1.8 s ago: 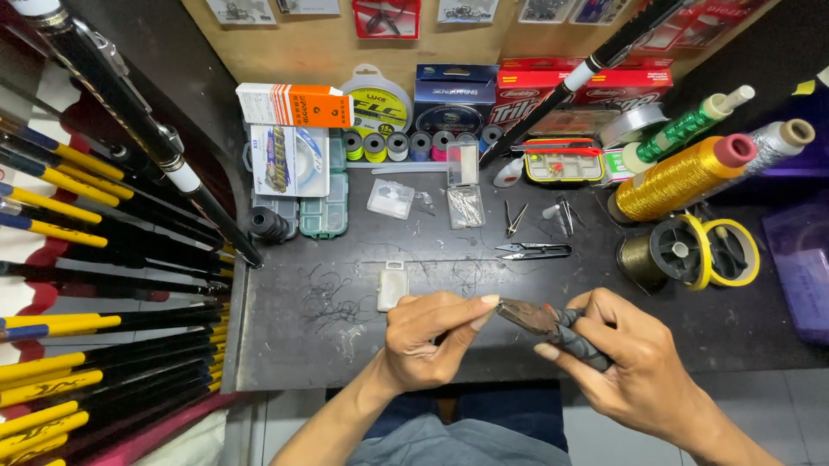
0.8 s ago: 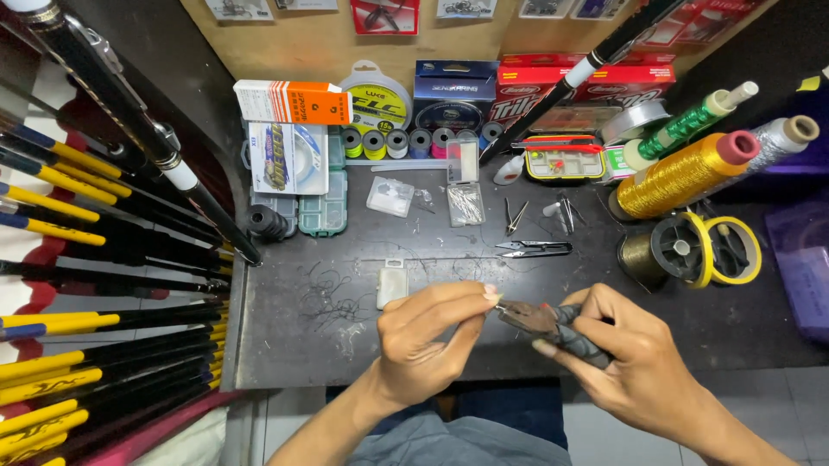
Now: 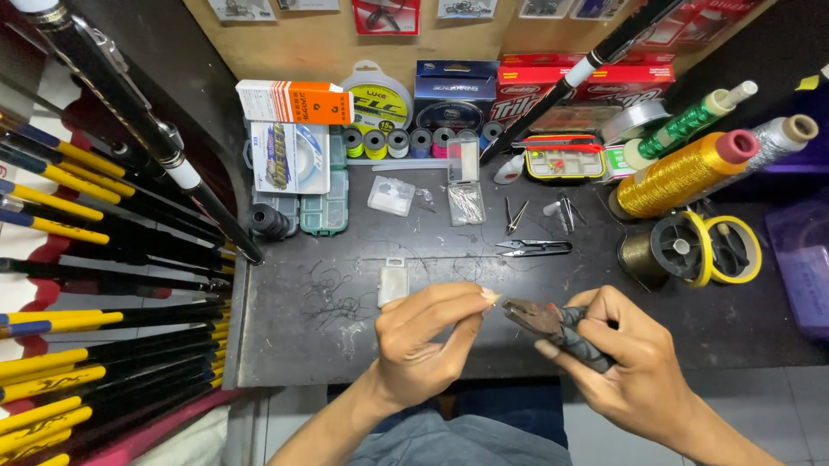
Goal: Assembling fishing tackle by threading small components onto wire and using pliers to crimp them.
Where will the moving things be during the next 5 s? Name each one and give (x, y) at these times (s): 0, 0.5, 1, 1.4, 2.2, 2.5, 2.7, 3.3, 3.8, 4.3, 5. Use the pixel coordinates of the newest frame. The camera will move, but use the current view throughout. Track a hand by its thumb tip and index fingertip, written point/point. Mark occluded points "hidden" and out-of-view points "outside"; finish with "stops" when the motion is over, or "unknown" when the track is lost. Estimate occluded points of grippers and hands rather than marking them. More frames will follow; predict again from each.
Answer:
rusty pliers with black handles: (561, 326) (564, 323) (554, 339) (561, 341) (592, 335) (579, 331) (558, 325) (514, 333) (531, 326) (518, 307) (521, 309)
thin straight metal wire: hidden hidden hidden hidden (546, 292) (500, 311) stops
small translucent white plastic case: (392, 283) (392, 283) (392, 283) (392, 283) (392, 283) (396, 284) (398, 284) (437, 318) (481, 283) (438, 280) (386, 275)
tiny metal tackle sleeve: (499, 302) (496, 296) (499, 304) (503, 306) (556, 302) (541, 300) (518, 296) (458, 319) (464, 299) (468, 282) (476, 267)
left hand: (479, 300)/(489, 298) (485, 302)/(486, 298) (486, 304)/(493, 302) (488, 306)/(498, 305) (543, 302)/(523, 294) (437, 272)/(412, 256) (412, 283)/(394, 263) (451, 285)/(483, 283) (491, 280)/(490, 279) (416, 273)/(404, 264) (481, 285)/(467, 259)
right hand: (542, 347)/(580, 357) (545, 338)/(582, 343) (533, 355)/(567, 373) (537, 351)/(580, 349) (604, 333)/(580, 357) (589, 329)/(574, 354) (563, 321)/(571, 353) (510, 334)/(534, 354) (507, 329)/(539, 346) (508, 309)/(514, 313) (499, 320)/(561, 339)

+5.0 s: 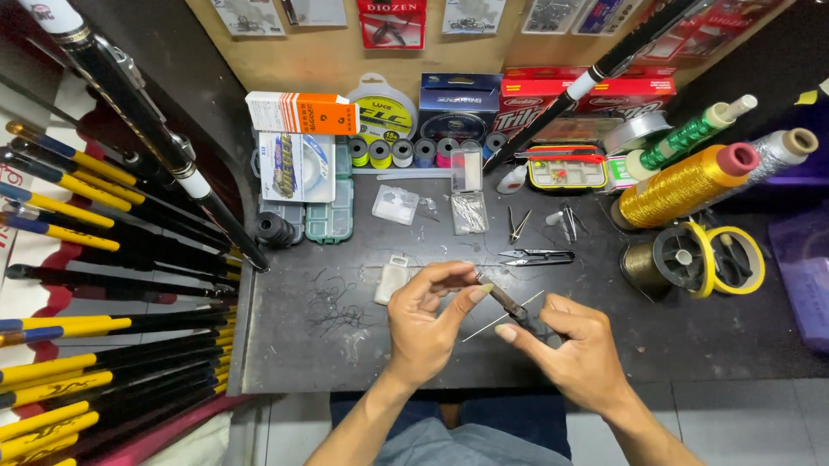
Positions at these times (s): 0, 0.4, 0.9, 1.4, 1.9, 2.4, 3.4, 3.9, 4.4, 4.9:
rusty pliers with black handles: (525, 318) (529, 332) (540, 336) (548, 323) (545, 322) (554, 320) (561, 319) (579, 309) (580, 307) (546, 304)
thin straight metal wire: (503, 317) (503, 317) (503, 317) (503, 317) (503, 317) (503, 317) (503, 317) (531, 302) (520, 281) (431, 199)
tiny metal tackle sleeve: (481, 276) (487, 290) (483, 314) (481, 301) (480, 297) hidden hidden hidden hidden hidden
left hand: (485, 294)/(471, 268) (480, 294)/(484, 292) (476, 317)/(476, 309) (475, 299)/(482, 291) (473, 302)/(478, 296) (441, 269)/(444, 265) (398, 236)/(396, 255) (518, 336)/(512, 318) (499, 300)/(507, 288) (435, 210)/(434, 214)
right hand: (502, 329)/(565, 348) (509, 345)/(558, 367) (514, 347)/(566, 363) (526, 316)/(585, 358) (526, 321)/(575, 351) (531, 327)/(583, 354) (540, 326)/(578, 352) (561, 314)/(585, 331) (566, 316)/(585, 324) (539, 324)/(553, 307)

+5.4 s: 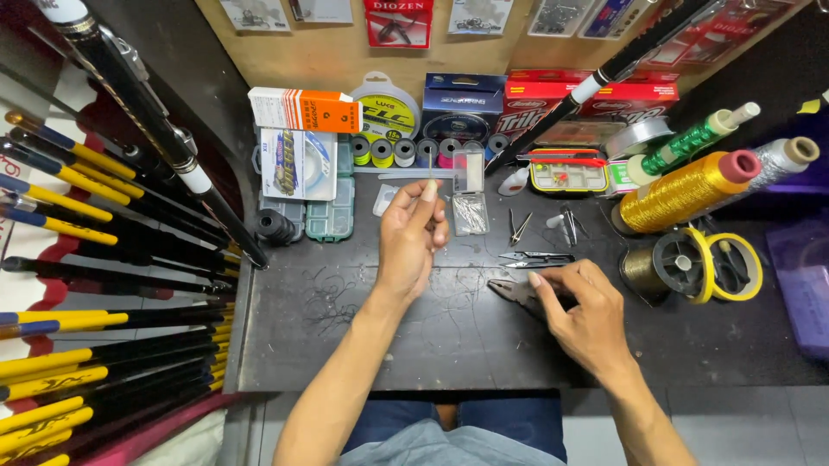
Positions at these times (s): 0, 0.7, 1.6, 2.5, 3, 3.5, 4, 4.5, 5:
thin straight metal wire: (430, 181) (428, 143) (445, 151) (454, 138) (458, 140) (463, 142) (466, 144) (466, 148) hidden
left hand: (432, 190)/(436, 186) (441, 173)/(445, 169) (451, 198)/(457, 186) (467, 203)/(471, 192) (467, 209)/(479, 194) (465, 210)/(478, 197) (464, 207)/(470, 193) (472, 213)/(480, 198) (473, 214)/(485, 204)
right hand: (533, 279)/(539, 279) (469, 215)/(476, 217) (484, 194)/(480, 194) (488, 192)/(483, 182) (485, 200)/(493, 187) (487, 198)/(496, 188) (499, 191)/(499, 184) (490, 202)/(483, 192) (484, 202)/(478, 199)

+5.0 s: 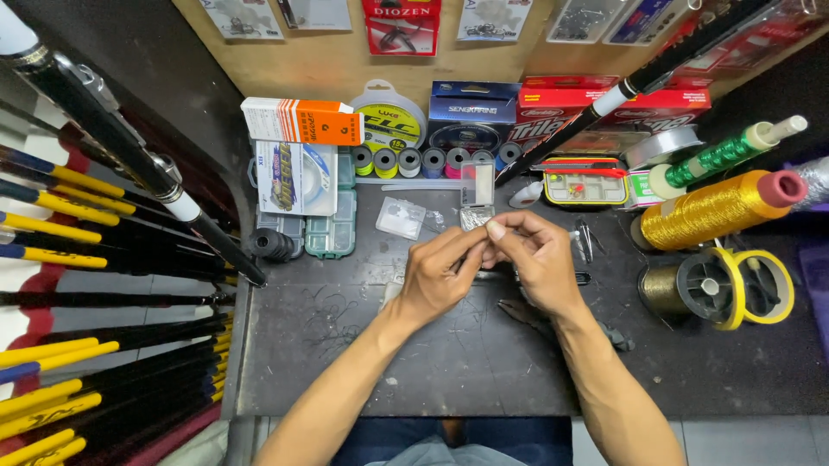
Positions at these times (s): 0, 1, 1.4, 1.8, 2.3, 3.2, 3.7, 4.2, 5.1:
tiny metal tackle sleeve: hidden hidden hidden hidden (490, 228) (480, 213) hidden hidden hidden
left hand: (482, 242)/(496, 233) (479, 237)/(488, 223) (478, 238)/(488, 222) (479, 237)/(487, 221) (477, 236)/(484, 220) (470, 233)/(476, 212) (477, 241)/(483, 225) (483, 246)/(491, 232) (481, 245)/(490, 230)

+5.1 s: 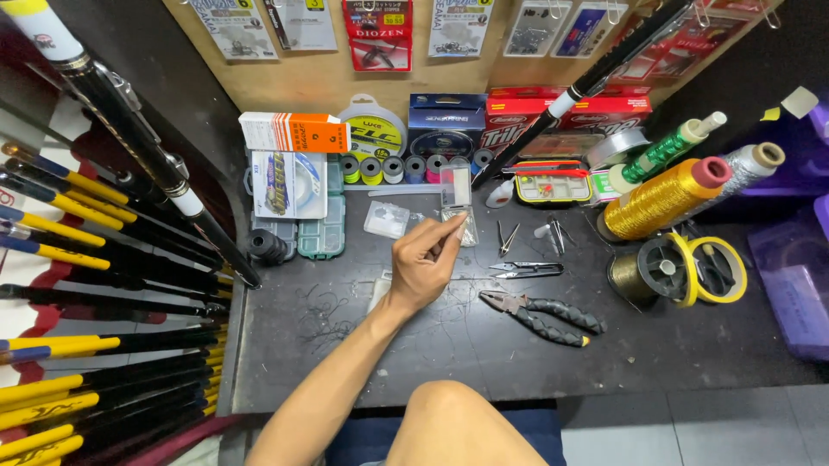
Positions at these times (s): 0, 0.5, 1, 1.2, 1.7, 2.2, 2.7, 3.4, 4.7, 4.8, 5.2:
rusty pliers with black handles: (534, 313) (534, 313) (534, 313) (534, 313) (537, 314) (556, 322) (577, 370) (563, 376) (561, 380) (561, 384) (563, 369)
thin straight metal wire: hidden hidden hidden hidden hidden hidden (492, 337) hidden (477, 322) (475, 322) (480, 332)
left hand: (459, 234)/(465, 219) (461, 235)/(468, 220) (458, 231)/(464, 216) (452, 227)/(458, 211) (461, 232)/(461, 211) (469, 309)/(470, 297) (479, 346)/(483, 335) (482, 357)/(491, 349) (486, 342)/(493, 345) (488, 345)/(497, 348) (481, 342)/(487, 342)
right hand: (276, 390)/(277, 389) (344, 372)/(343, 375) outside (388, 465)/(384, 465) (533, 336)/(548, 298) (559, 336)/(558, 324) (558, 390)/(591, 387) (546, 397)/(581, 399) (542, 397)/(575, 410) (543, 402)/(570, 415) (540, 387)/(581, 390)

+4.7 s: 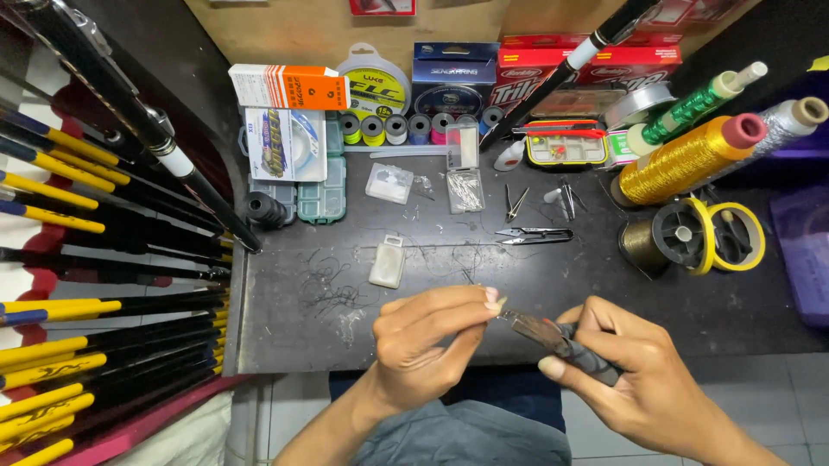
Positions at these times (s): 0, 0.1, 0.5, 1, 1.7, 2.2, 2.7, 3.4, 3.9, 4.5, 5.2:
rusty pliers with black handles: (565, 346) (565, 350) (567, 335) (569, 329) (561, 346) (570, 342) (581, 343) (543, 329) (523, 336) (517, 314) (530, 304)
thin straight metal wire: (477, 286) (473, 286) (479, 296) hidden hidden hidden (537, 283) (503, 295) stops
small translucent white plastic case: (386, 263) (386, 263) (386, 263) (386, 263) (386, 263) (386, 263) (386, 263) (405, 268) (450, 304) (411, 272) (383, 249)
tiny metal tackle sleeve: (503, 307) (504, 308) (497, 305) (496, 301) (504, 309) (523, 314) (540, 315) (494, 304) (462, 321) (474, 293) (488, 262)
left hand: (487, 307)/(494, 310) (489, 310)/(499, 313) (482, 307)/(488, 307) (483, 305)/(488, 302) (489, 308)/(499, 308) (504, 302)/(517, 305) (530, 290)/(522, 283) (418, 256)/(413, 228) (457, 280)/(489, 286) (468, 260)/(462, 239) (479, 280)/(467, 255)
right hand: (543, 362)/(577, 376) (545, 368)/(572, 381) (542, 353)/(585, 356) (547, 341)/(602, 356) (540, 361)/(568, 374) (578, 346)/(553, 347) (587, 344)/(566, 347) (535, 327)/(539, 347) (515, 338)/(527, 352) (497, 309)/(507, 330) (507, 315)/(570, 337)

